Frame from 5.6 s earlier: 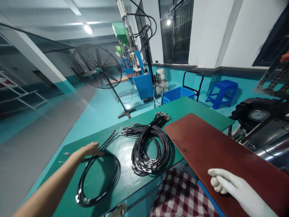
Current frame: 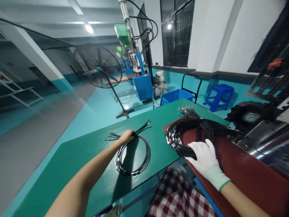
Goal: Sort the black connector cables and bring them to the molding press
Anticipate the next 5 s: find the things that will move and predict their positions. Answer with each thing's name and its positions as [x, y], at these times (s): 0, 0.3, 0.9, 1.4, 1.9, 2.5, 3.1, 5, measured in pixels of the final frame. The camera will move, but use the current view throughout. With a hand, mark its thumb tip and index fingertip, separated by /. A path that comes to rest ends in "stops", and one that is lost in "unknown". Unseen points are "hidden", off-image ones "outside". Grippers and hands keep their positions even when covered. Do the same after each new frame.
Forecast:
small coiled bundle of black cables: [133, 154] [159, 148] [161, 140] [152, 151] [132, 165] [152, 153] hidden hidden
left hand: [133, 137]/[133, 136] [157, 131]/[156, 129] [156, 127]/[158, 125] [148, 135]/[154, 133] [132, 143]/[136, 141] [169, 133]/[170, 128] outside outside
right hand: [188, 154]/[189, 146] [188, 153]/[188, 146] [188, 153]/[188, 145] [187, 153]/[188, 146] [187, 154]/[188, 146] [186, 164]/[191, 145] outside unknown

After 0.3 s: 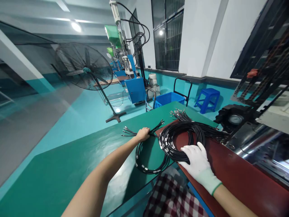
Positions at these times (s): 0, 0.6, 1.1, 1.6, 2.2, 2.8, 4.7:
small coiled bundle of black cables: [152, 153] [154, 145] [145, 157] [123, 176] [144, 160] hidden hidden
left hand: [150, 135]/[149, 133] [149, 131]/[151, 129] [141, 140]/[147, 138] [123, 150]/[127, 148] [163, 138]/[163, 132] outside outside
right hand: [181, 158]/[181, 150] [181, 158]/[181, 150] [181, 158]/[181, 150] [181, 158]/[181, 150] [180, 170]/[184, 149] outside unknown

